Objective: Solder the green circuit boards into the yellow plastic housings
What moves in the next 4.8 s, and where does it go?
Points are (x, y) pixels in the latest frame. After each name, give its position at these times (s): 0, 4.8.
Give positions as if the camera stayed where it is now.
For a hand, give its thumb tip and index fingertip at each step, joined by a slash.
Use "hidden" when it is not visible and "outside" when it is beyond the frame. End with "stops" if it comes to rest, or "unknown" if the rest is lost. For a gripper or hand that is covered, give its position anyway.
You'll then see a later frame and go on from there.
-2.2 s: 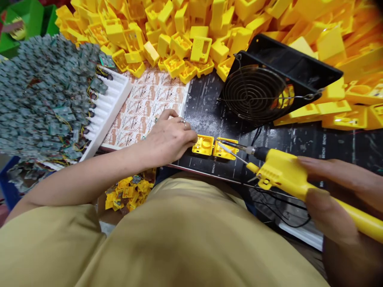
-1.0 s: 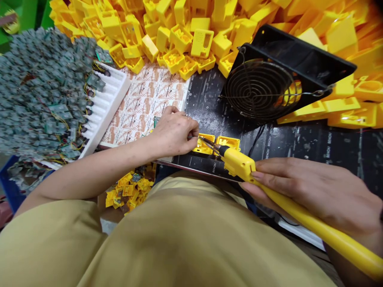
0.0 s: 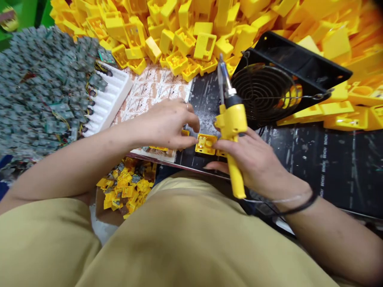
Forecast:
yellow soldering gun: (232, 124) (218, 131)
left hand: (192, 138)/(191, 133) (99, 87)/(103, 85)
right hand: (211, 163)/(214, 149) (204, 158)/(197, 143)

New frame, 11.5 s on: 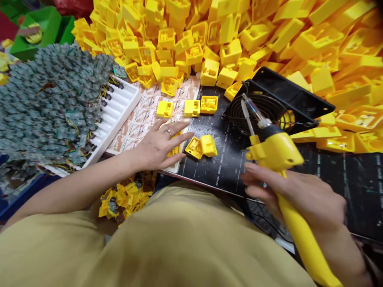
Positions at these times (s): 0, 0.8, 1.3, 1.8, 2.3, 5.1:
yellow soldering gun: (279, 153) (248, 143) (247, 143) (229, 145) (223, 142) (224, 178)
yellow plastic housing: (174, 149) (170, 149) (168, 149) (173, 160) (189, 155) (190, 160)
yellow plastic housing: (209, 145) (223, 165) (225, 164) (218, 168) (221, 163) (231, 161)
left hand: (183, 155)/(192, 140) (185, 162)/(189, 138) (172, 155)/(173, 134) (167, 164)/(187, 147) (188, 165)/(196, 140) (181, 151)/(180, 154)
right hand: (243, 179)/(237, 169) (221, 178)/(222, 161) (221, 176)/(223, 160) (214, 175)/(214, 163) (208, 169)/(204, 157) (227, 192)/(235, 194)

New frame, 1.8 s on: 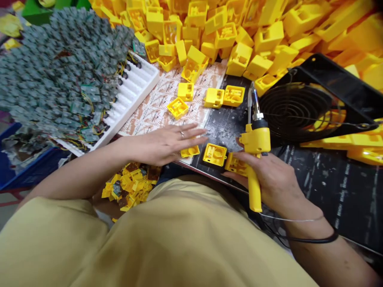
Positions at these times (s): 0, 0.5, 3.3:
yellow soldering gun: (256, 141) (248, 138) (249, 175)
yellow plastic housing: (190, 150) (206, 147) (206, 153)
yellow plastic housing: (237, 164) (239, 160) (249, 160)
left hand: (183, 153)/(206, 138) (203, 158)/(216, 133) (198, 142)/(195, 145)
right hand: (232, 171)/(236, 158) (224, 165)/(223, 151) (252, 190)/(262, 192)

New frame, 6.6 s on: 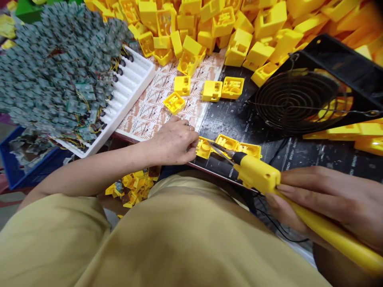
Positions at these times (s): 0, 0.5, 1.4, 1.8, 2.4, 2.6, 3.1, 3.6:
yellow soldering gun: hidden hidden (252, 126) (257, 126) (247, 120) (247, 120) (332, 162) (276, 185)
green circuit board: hidden hidden (199, 98) (187, 142) (191, 133) (172, 107) hidden hidden
left hand: (192, 148)/(189, 149) (193, 144)/(190, 139) (197, 88)/(205, 86) (187, 137)/(188, 133) (196, 124)/(201, 125) (187, 114)/(192, 115) (202, 139)/(202, 140) (204, 141)/(203, 142)

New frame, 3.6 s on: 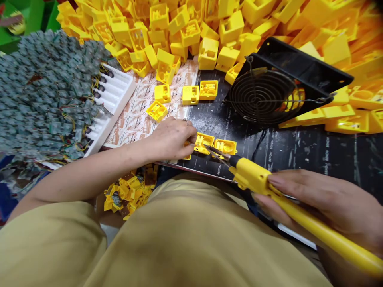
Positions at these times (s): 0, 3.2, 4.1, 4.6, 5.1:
yellow soldering gun: (251, 176) (238, 171) (250, 169) (250, 169) (258, 165)
right hand: (258, 189)/(260, 183) (251, 187)/(250, 177) (262, 187)/(261, 171) (259, 186)/(259, 170) (265, 181)/(279, 175)

